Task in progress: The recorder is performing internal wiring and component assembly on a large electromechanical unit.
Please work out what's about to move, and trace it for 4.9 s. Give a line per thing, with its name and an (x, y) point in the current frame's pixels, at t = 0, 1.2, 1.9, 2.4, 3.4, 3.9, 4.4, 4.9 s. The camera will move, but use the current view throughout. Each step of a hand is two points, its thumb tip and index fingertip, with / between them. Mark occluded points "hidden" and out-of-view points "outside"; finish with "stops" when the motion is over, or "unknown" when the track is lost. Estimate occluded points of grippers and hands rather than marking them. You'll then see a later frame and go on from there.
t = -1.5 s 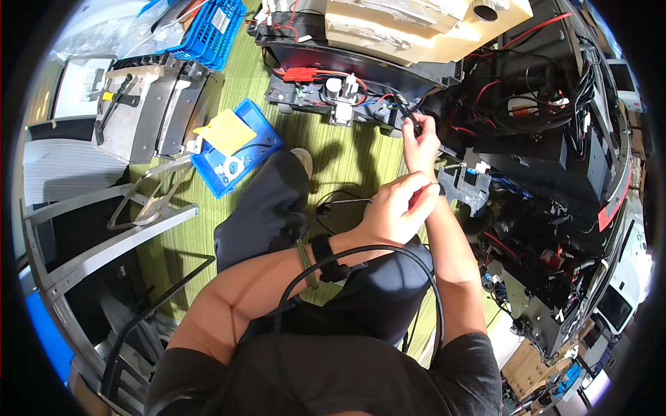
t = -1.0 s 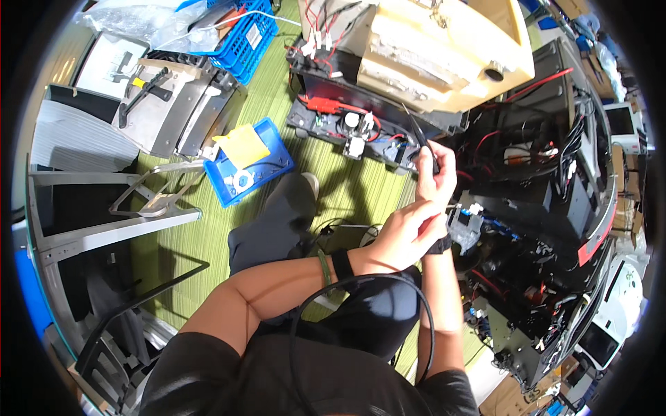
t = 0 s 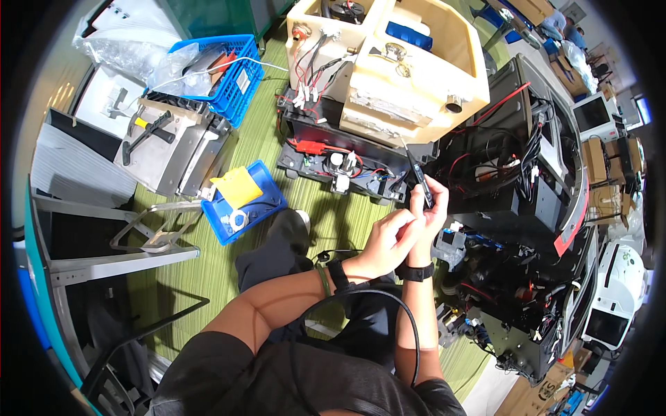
black precision screwdriver: (419, 175) (401, 178) (348, 162) (343, 176) (344, 123) (326, 115) (338, 135) (312, 127)
left hand: (418, 226)/(416, 226) (419, 228)/(418, 222) (407, 214)/(402, 219) (404, 227)/(398, 228) (389, 213)/(383, 215) (384, 212)/(378, 213) stops
right hand: (418, 187)/(424, 181) (404, 189)/(407, 186) (348, 167)/(355, 161) (343, 181)/(350, 177) (341, 135)/(352, 129) (325, 128)/(337, 118) (338, 146)/(347, 139) (312, 136)/(322, 131)

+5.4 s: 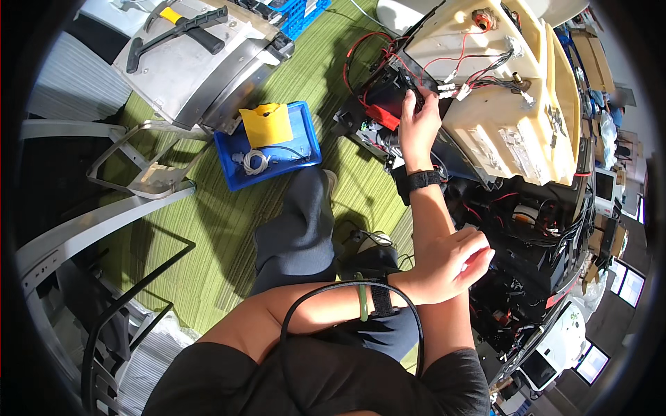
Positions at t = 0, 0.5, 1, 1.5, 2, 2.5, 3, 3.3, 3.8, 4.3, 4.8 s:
black precision screwdriver: (411, 86) (418, 110) (405, 125) (402, 166) (459, 199) (489, 248) (497, 273) (494, 279) (495, 286) (483, 299) (488, 301)
left hand: (487, 254)/(481, 254) (487, 259)/(482, 258) (487, 258)/(480, 257) (487, 266)/(482, 264) (483, 289)/(477, 286) (472, 307)/(468, 301) (465, 305)/(459, 300) (472, 318)/(469, 312) (464, 324)/(461, 319) (459, 319)/(458, 317) (463, 317)/(462, 315)
right hand: (411, 93)/(420, 91) (416, 118)/(423, 115) (404, 135)/(413, 134) (403, 166)/(403, 169) (458, 208)/(464, 206) (482, 259)/(488, 252) (490, 284)/(496, 278) (488, 288)/(492, 282) (491, 292)/(492, 288) (481, 303)/(481, 300) (485, 305)/(483, 302)

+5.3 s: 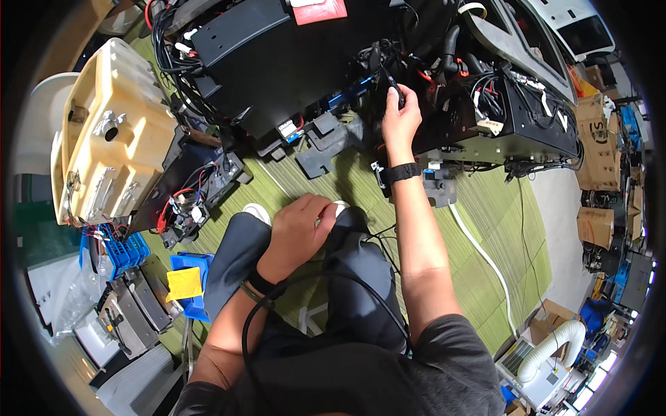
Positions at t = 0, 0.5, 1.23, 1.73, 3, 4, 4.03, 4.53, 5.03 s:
black precision screwdriver: (392, 84) (363, 121) (364, 96) (367, 96) (356, 99) (356, 102) stops
left hand: (332, 209)/(328, 210) (326, 209)/(323, 209) (302, 211)/(297, 211) unknown
right hand: (393, 88)/(399, 86) (364, 127)/(370, 124) (362, 100)/(369, 98) (365, 98)/(372, 95) (354, 101)/(362, 99) (354, 103)/(360, 101) stops

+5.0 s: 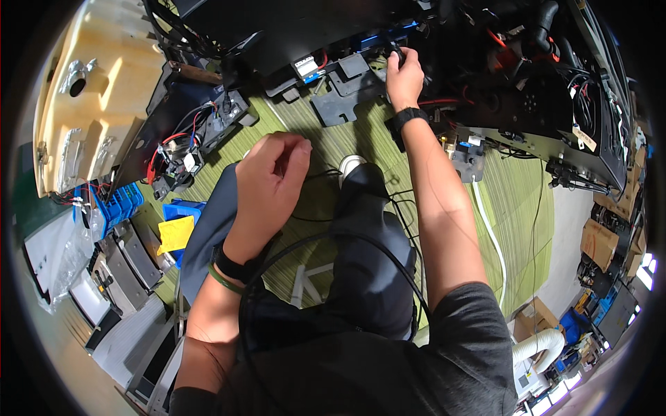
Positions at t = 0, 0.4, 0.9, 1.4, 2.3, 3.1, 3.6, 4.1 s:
black precision screwdriver: (398, 52) (399, 55) (385, 61) (386, 63) (382, 54) (381, 56) (376, 57) (346, 80)
left hand: (306, 147)/(301, 145) (292, 121)/(288, 125) (239, 71)/(247, 78) (277, 64)/(283, 63) (272, 44)/(279, 48) (267, 42)/(274, 46) (253, 40)/(263, 43) (233, 40)/(249, 40)
right hand: (394, 54)/(402, 52) (397, 62)/(404, 59) (384, 67)/(394, 62) (381, 66)/(391, 63) (379, 55)/(387, 53) (375, 58)/(385, 57) (371, 59)/(382, 58) (349, 88)/(356, 79)

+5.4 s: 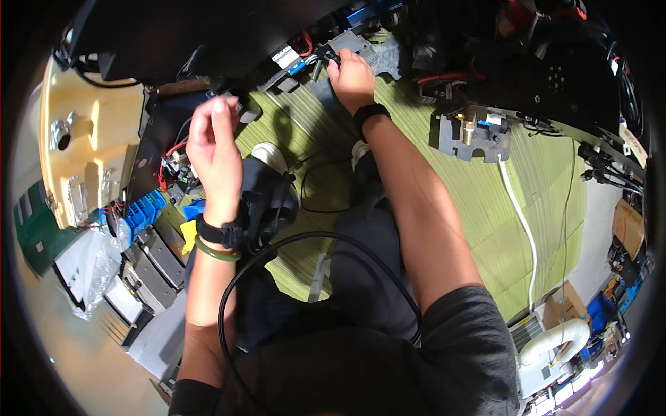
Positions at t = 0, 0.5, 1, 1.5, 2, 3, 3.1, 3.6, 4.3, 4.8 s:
black precision screwdriver: (330, 55) (317, 63) (317, 65) (328, 40) (325, 34) hidden hidden (353, 37) (334, 26) (346, 40)
left hand: (214, 104)/(229, 100) (242, 114)/(253, 114) (266, 119)/(274, 120) (256, 122)/(266, 122) (246, 115)/(255, 112) (250, 114)/(257, 111) (250, 114)/(257, 111) (248, 118)/(257, 114) (240, 115)/(250, 112) (184, 144)/(199, 137)
right hand: (329, 64)/(338, 57) (318, 72)/(324, 64) (317, 74)/(326, 67) (323, 46)/(334, 44) (324, 37)/(333, 35) (322, 35)/(330, 35) (324, 37)/(332, 37) (350, 37)/(357, 36) (328, 31)/(337, 32) (343, 48)/(352, 39)

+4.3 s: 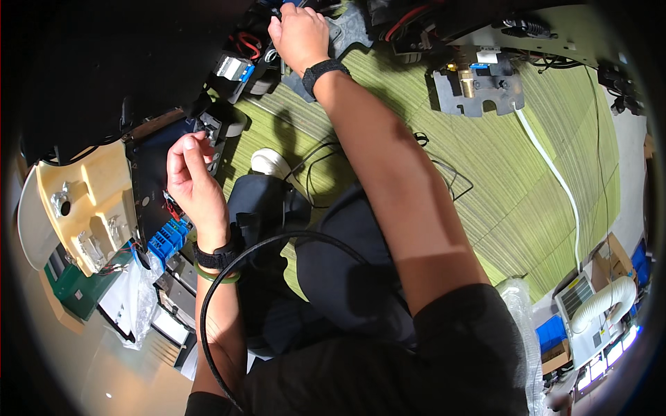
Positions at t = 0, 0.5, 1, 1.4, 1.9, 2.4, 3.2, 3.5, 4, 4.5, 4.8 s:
black precision screwdriver: (277, 14) (294, 23) outside outside outside outside outside outside outside outside outside
left hand: (188, 140)/(200, 132) (144, 185)/(156, 174) (129, 197)/(140, 186) (124, 172)/(133, 165) (108, 184)/(121, 167) (113, 181)/(126, 166) (111, 183)/(115, 172) (112, 169)/(116, 166) (101, 186)/(105, 183) (91, 196)/(94, 188) (84, 201)/(89, 193)
right hand: (272, 21)/(283, 18) (292, 32)/(300, 19) outside outside outside outside outside outside outside outside outside

